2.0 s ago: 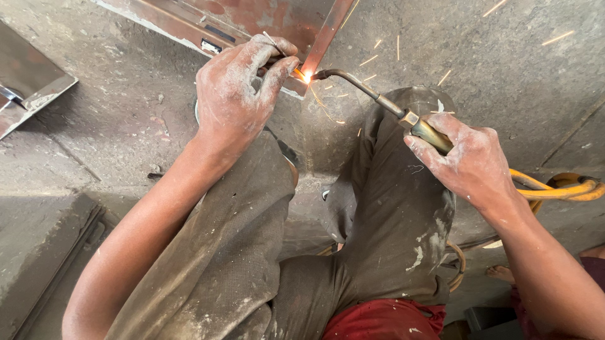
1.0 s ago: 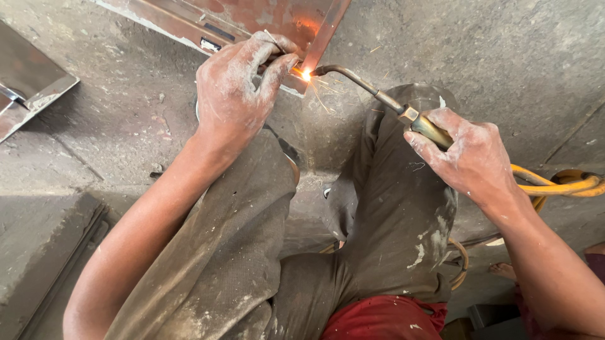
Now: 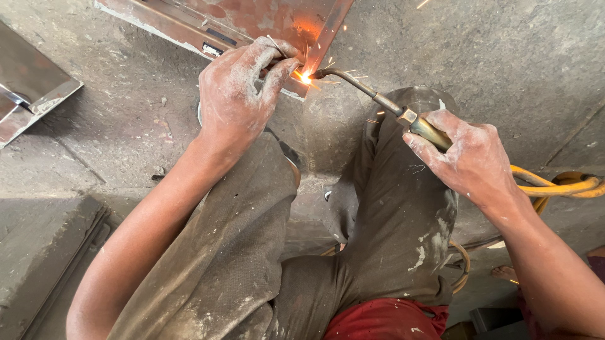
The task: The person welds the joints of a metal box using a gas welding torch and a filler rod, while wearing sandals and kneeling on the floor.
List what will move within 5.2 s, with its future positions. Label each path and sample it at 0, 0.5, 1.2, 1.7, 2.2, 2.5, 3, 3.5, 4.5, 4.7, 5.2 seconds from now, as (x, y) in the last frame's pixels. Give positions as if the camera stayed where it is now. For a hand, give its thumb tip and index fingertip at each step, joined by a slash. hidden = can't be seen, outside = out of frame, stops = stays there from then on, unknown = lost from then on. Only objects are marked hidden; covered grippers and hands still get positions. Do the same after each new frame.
gas welding torch: (407, 117) (580, 46) (453, 95) (420, 113) (420, 107) (420, 106) (418, 109) stops
right hand: (409, 139)/(425, 125) (540, 85)/(569, 74) (444, 114)/(467, 108) (416, 131)/(437, 117) (417, 126)/(437, 111) (416, 126)/(437, 113) (415, 129)/(436, 114) stops

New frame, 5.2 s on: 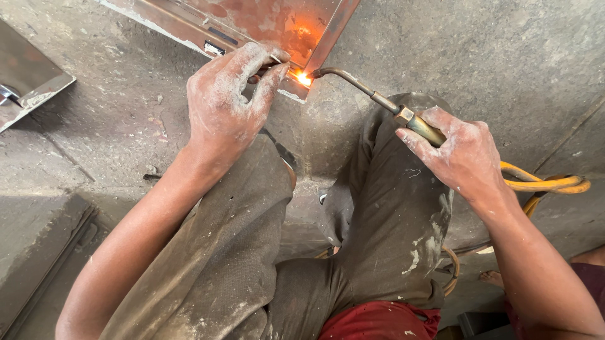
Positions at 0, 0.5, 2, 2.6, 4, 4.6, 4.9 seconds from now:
gas welding torch: (405, 115) (403, 115) outside outside (487, 131) (492, 125) (490, 123)
thin filler rod: (285, 63) (282, 65) (138, 33) (305, 112) (321, 70) (322, 58) (324, 57)
left hand: (284, 66)/(279, 53) (283, 67)/(277, 56) (86, 40)/(93, 41) (273, 96)/(273, 91) (295, 90)/(296, 67) (300, 79)/(302, 60) (303, 77)/(304, 59)
right hand: (401, 136)/(422, 122) (400, 135)/(420, 121) outside outside/(597, 130) (484, 153)/(506, 140) (488, 149)/(510, 135) (485, 147)/(508, 136)

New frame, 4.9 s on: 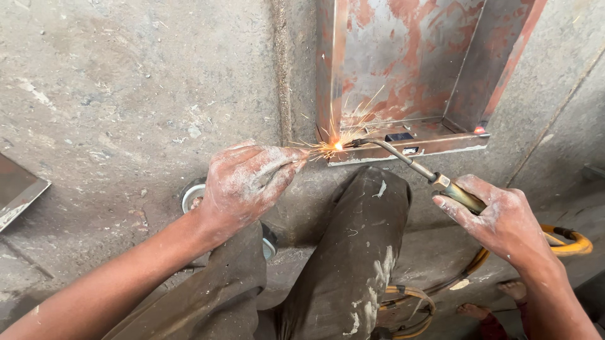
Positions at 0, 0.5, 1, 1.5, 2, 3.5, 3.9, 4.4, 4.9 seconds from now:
right hand: (438, 202)/(453, 191) (442, 202)/(458, 191) (445, 204)/(459, 191) (446, 205)/(459, 190) (446, 205)/(459, 188) (450, 207)/(463, 191) stops

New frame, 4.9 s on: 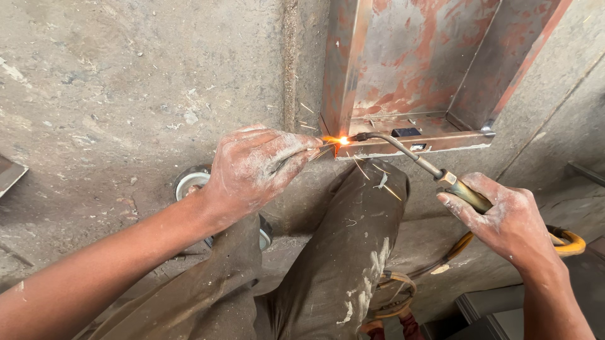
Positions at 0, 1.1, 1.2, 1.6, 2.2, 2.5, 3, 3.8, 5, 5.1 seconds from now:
gas welding torch: (448, 179) (448, 177) (448, 178) (451, 178) (449, 178) (451, 176) (449, 177) outside (506, 228) (482, 208)
thin filler rod: (328, 141) (325, 141) (325, 141) (327, 141) (327, 139) (326, 139) (325, 140) hidden (136, 233) (143, 237)
open metal box with red patches: (430, 61) (430, 61) (430, 61) (430, 61) (430, 61) (430, 61) (430, 61) (483, 1) (269, 204) (269, 204)
left hand: (310, 156)/(314, 145) (311, 152)/(312, 141) (312, 152)/(312, 141) (312, 152)/(314, 141) (311, 150)/(313, 138) (311, 150)/(313, 138) (312, 151)/(314, 138) outside (107, 257)/(116, 222) (125, 264)/(131, 232)
right hand: (446, 202)/(461, 189) (447, 202)/(464, 188) (448, 201)/(463, 187) (449, 202)/(466, 189) (449, 201)/(464, 189) (449, 201)/(464, 187) (449, 202)/(463, 188) outside (460, 246)/(474, 231) (444, 233)/(460, 216)

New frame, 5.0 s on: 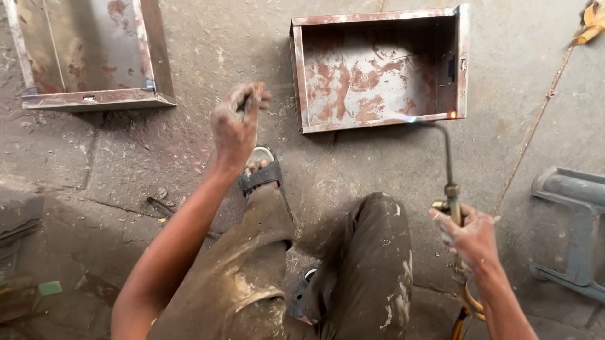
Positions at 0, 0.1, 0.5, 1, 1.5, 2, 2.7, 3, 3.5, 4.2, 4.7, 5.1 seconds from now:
gas welding torch: (452, 193) (437, 188) (384, 177) (363, 179) stops
thin filler rod: (276, 90) (272, 98) (280, 133) (292, 132) stops
left hand: (260, 91)/(263, 89) (254, 108)/(256, 105) (269, 134)/(269, 132) (287, 135)/(284, 131) stops
right hand: (429, 212)/(437, 212) (418, 209)/(426, 209) (374, 195)/(382, 193) (358, 192)/(368, 191) stops

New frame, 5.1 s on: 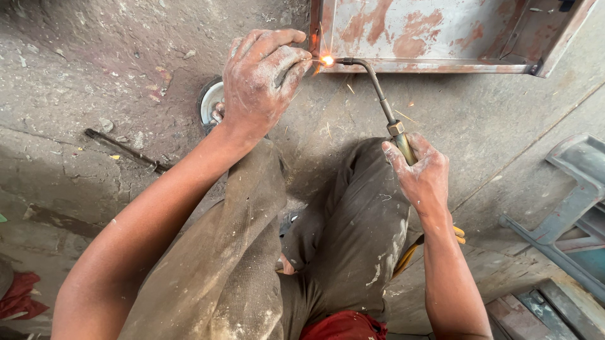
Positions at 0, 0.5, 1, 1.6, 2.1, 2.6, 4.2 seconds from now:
gas welding torch: (395, 128) (395, 130) (393, 129) (394, 129) (409, 124) hidden hidden
left hand: (307, 66)/(304, 56) (306, 67)/(303, 57) (305, 66)/(302, 57) (310, 66)/(304, 57) (303, 69)/(298, 62) (42, 186)/(31, 180) (3, 247)/outside
right hand: (385, 148)/(398, 145) (385, 148)/(397, 145) (384, 149)/(397, 145) (385, 148)/(399, 145) (398, 144)/(410, 148) (229, 186)/(237, 172) (237, 255)/(255, 242)

